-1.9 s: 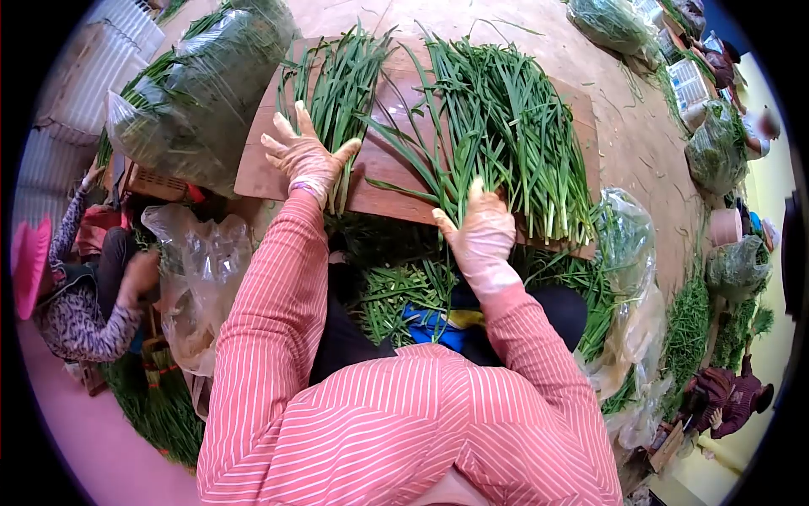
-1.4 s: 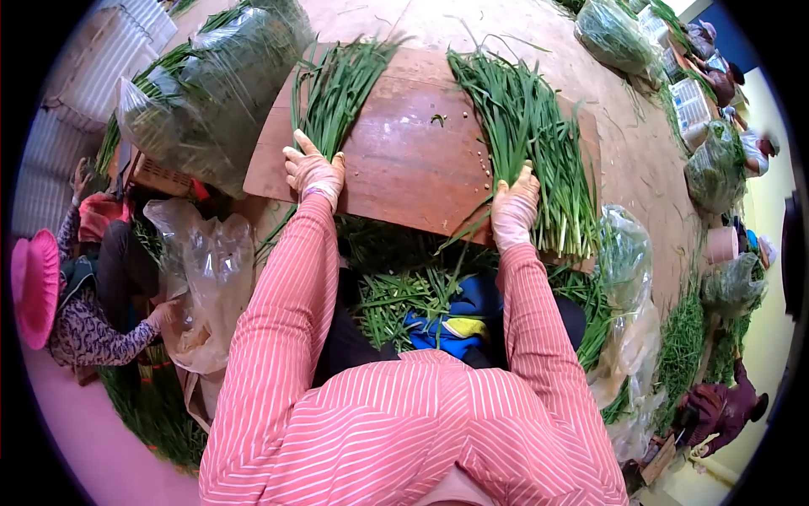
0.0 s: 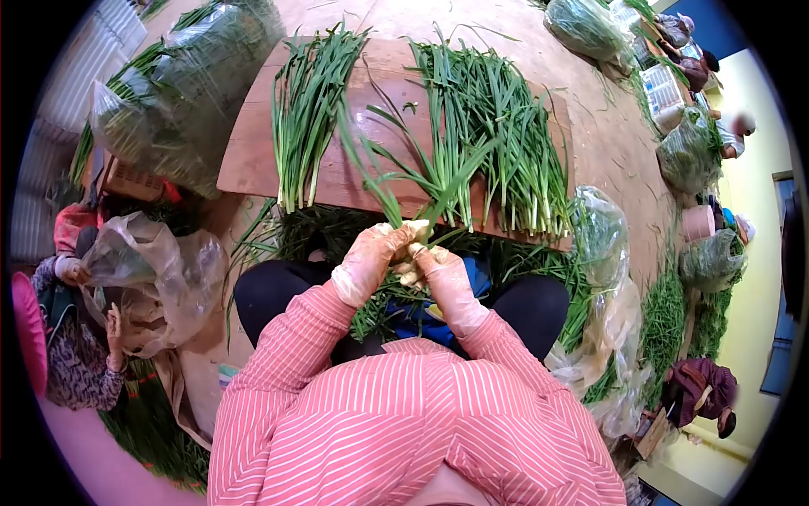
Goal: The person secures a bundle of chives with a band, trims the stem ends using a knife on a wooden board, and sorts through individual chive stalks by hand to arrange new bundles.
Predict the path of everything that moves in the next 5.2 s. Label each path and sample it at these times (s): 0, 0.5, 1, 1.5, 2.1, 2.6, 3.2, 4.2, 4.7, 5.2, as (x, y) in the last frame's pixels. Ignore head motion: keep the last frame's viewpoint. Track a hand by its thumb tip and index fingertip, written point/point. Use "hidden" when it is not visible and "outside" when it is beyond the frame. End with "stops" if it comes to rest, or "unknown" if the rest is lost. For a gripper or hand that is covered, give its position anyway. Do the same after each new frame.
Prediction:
small bunch of chives: (382, 190) (349, 169) (388, 178) (369, 167) (377, 171) (372, 170) (372, 170) (326, 155) (379, 150) (371, 152)
left hand: (410, 230)/(428, 234) (378, 187)/(405, 185) (418, 217)/(435, 229) (383, 180)/(410, 186) (400, 203)/(425, 206) (392, 195)/(415, 196) (390, 203)/(404, 203) (363, 188)/(384, 182) (396, 186)/(403, 194) (387, 185)/(403, 190)
right hand: (415, 246)/(405, 258) (452, 219)/(473, 225) (416, 260)/(419, 259) (443, 216)/(460, 221) (452, 204)/(462, 211) (444, 216)/(457, 224) (419, 277)/(426, 290) (415, 209)/(439, 214) (413, 232)/(417, 215) (415, 249)/(420, 235)

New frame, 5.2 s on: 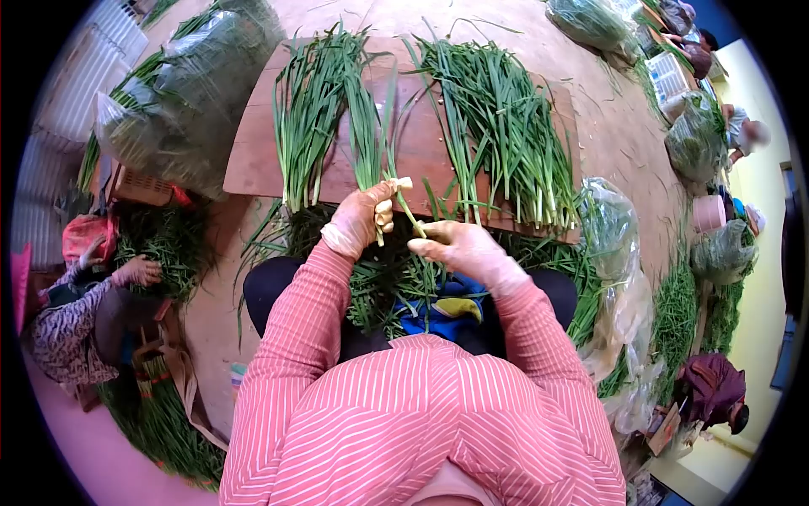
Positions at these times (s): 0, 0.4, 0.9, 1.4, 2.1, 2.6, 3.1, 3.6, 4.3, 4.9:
small bunch of chives: (370, 149) (358, 148) (413, 170) (389, 154) (105, 226) (336, 155) (379, 176) (161, 198) (336, 126) (386, 154)
left hand: (387, 181)/(404, 186) (376, 180)/(393, 179) (422, 210)/(439, 215) (404, 197)/(412, 196) (153, 230)/(166, 179) (369, 193)/(385, 187) (396, 221)/(414, 217) (221, 208)/(229, 178) (365, 169)/(382, 165) (403, 200)/(419, 203)
right hand: (417, 244)/(423, 230) (449, 224)/(467, 230) (423, 264)/(434, 267) (436, 250)/(438, 252) (400, 282)/(407, 275) (457, 221)/(466, 228) (405, 268)/(411, 275) (407, 254)/(401, 254) (446, 195)/(463, 200) (427, 226)/(420, 230)

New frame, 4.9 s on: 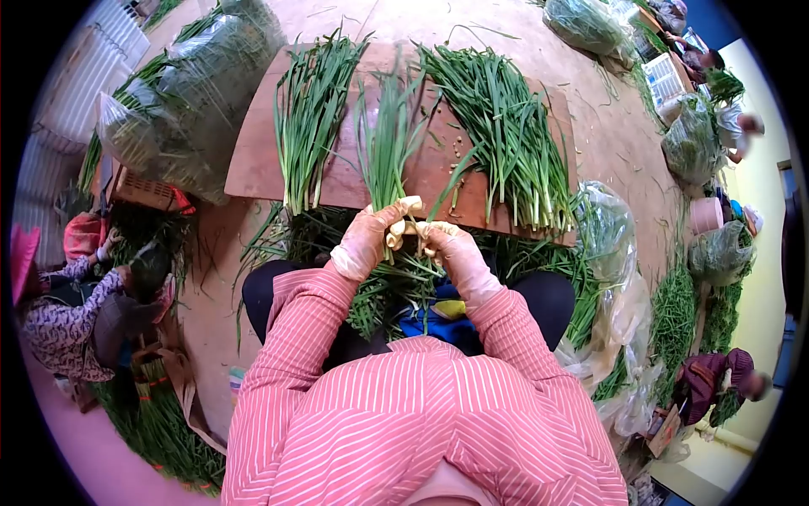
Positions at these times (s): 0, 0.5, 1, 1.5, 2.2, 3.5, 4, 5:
small bunch of chives: (386, 158) (385, 158) (353, 114) (369, 88) (252, 95) hidden hidden hidden
small bunch of chives: hidden hidden hidden hidden hidden hidden (403, 175) (386, 181)
left hand: (403, 202)/(418, 206) (403, 199)/(423, 204) (391, 139)/(398, 139) (399, 113)/(404, 120) (272, 126)/(264, 115) (430, 199)/(437, 201) (410, 196)/(428, 200) (400, 199)/(415, 198)
right hand: (426, 229)/(419, 233) (392, 238)/(402, 240) (397, 248)/(407, 261) (399, 191)/(411, 174) (430, 236)/(436, 246) (474, 195)/(488, 205) (445, 228)/(436, 243) (450, 279)/(451, 265)

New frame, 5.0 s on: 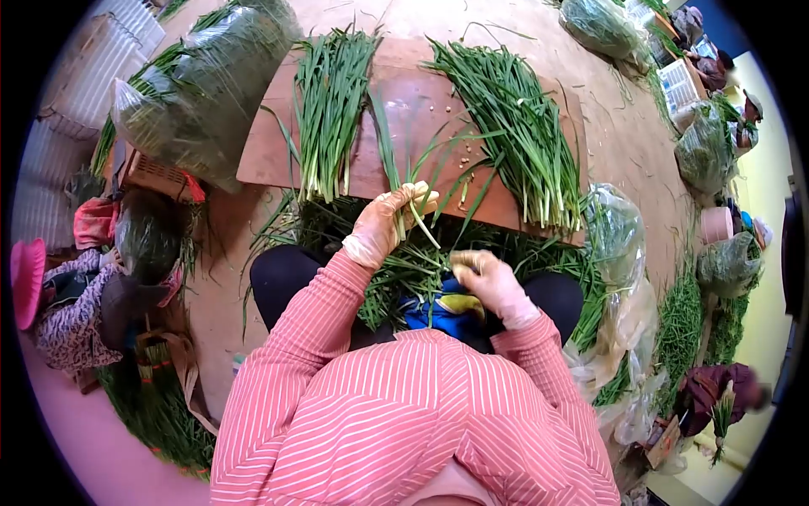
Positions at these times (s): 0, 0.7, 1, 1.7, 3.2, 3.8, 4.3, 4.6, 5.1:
small bunch of chives: (396, 171) (428, 186) (419, 196) (438, 196) (398, 150) (451, 193) (402, 179) (422, 181) (396, 159)
left hand: (409, 189)/(424, 189) (431, 217)/(454, 228) (416, 228)/(425, 233) (438, 229)/(456, 234) (409, 194)/(423, 198) (446, 233)/(464, 230) (419, 211)/(438, 209) (432, 226)/(452, 242) (427, 214)/(417, 207)
right hand: (456, 271)/(457, 257) (423, 237)/(415, 253) (424, 264)/(434, 268) (433, 266)/(437, 275) (558, 209)/(571, 233) (437, 279)/(451, 283) (444, 247)/(442, 260) (404, 258)/(416, 271) (411, 271)/(420, 268)

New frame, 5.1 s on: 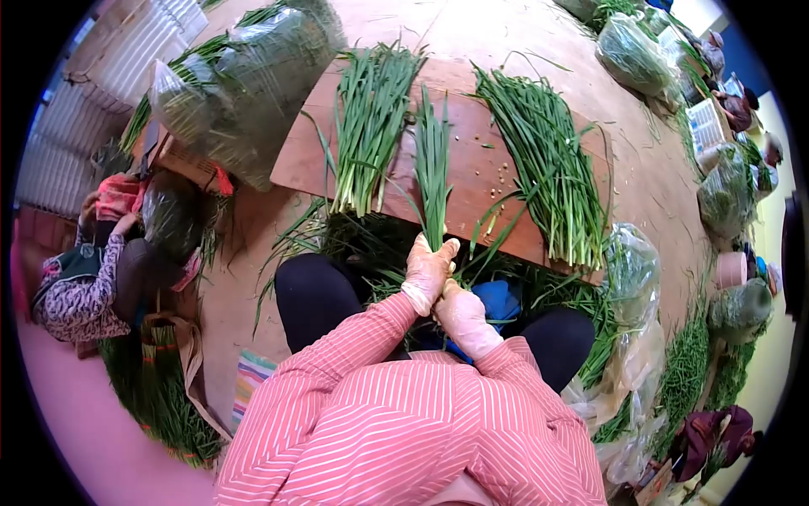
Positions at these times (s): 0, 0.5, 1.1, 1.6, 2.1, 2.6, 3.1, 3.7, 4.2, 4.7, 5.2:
large bundle of chives: (546, 158) (546, 158) (546, 158) (546, 158) (546, 158) (546, 158) (546, 158) (540, 159) (494, 165) (502, 181) (502, 171)
small bunch of chives: (432, 183) (312, 113) hidden hidden hidden hidden hidden hidden hidden hidden hidden
single chive stalk: hidden hidden hidden (512, 236) (447, 222) (426, 225) hidden hidden hidden hidden hidden
left hand: (456, 241)/(448, 233) (323, 147)/(308, 141) (362, 133)/(325, 107) (500, 258)/(508, 262) (451, 247)/(464, 244) (442, 248)/(448, 246) (353, 161)/(346, 138) (470, 184)/(447, 147) (502, 173)/(450, 153) (469, 179)/(431, 163) (486, 167)/(442, 156)
right hand: (433, 294)/(442, 292) (491, 277)/(488, 286) (560, 250)/(572, 264) (473, 302)/(477, 308) (483, 317)/(484, 324) (441, 307)/(447, 310) (533, 285)/(549, 257) (557, 179)/(595, 180) (507, 209)/(547, 172) (605, 226)/(608, 230) (558, 177)/(576, 181)

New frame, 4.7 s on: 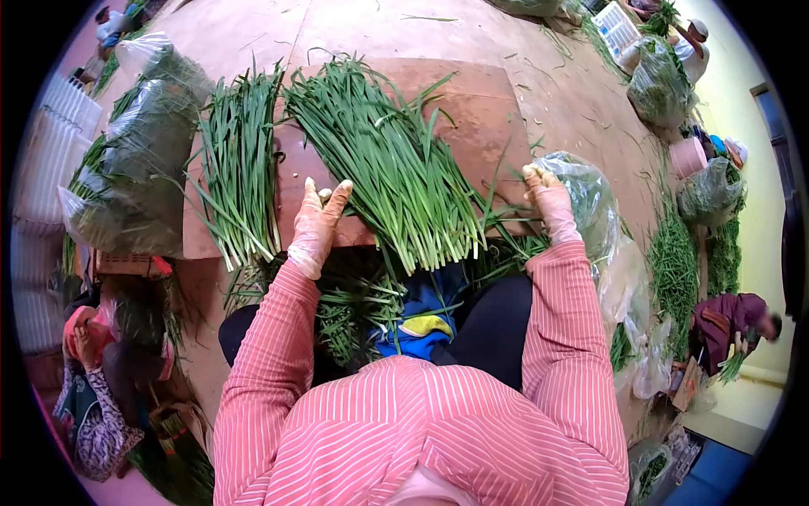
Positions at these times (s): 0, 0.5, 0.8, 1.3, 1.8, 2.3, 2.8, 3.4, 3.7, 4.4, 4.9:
large bundle of chives: (386, 171) (382, 160) (364, 161) (344, 169) (369, 116) (288, 154) (228, 279) (196, 314) (199, 366) (206, 389) (206, 398)
left hand: (345, 187)/(312, 181) (359, 166)/(319, 169) (370, 142)/(354, 152) (360, 177)/(371, 168) (421, 174)/(426, 115) (355, 183)/(363, 124) (158, 282)/(144, 241) (129, 344)/(113, 321) (143, 379)/(121, 350) (149, 407)/(130, 389) (152, 423)/(127, 402)
right hand: (521, 172)/(529, 172) (444, 142)/(474, 135) (359, 173)/(371, 154) (353, 231)/(366, 174) (314, 36)/outside (193, 238)/(213, 115) (347, 310)/(328, 224) (491, 261)/(509, 222) (278, 337)/(267, 296) (322, 338)/(301, 328) (317, 354)/(323, 322)

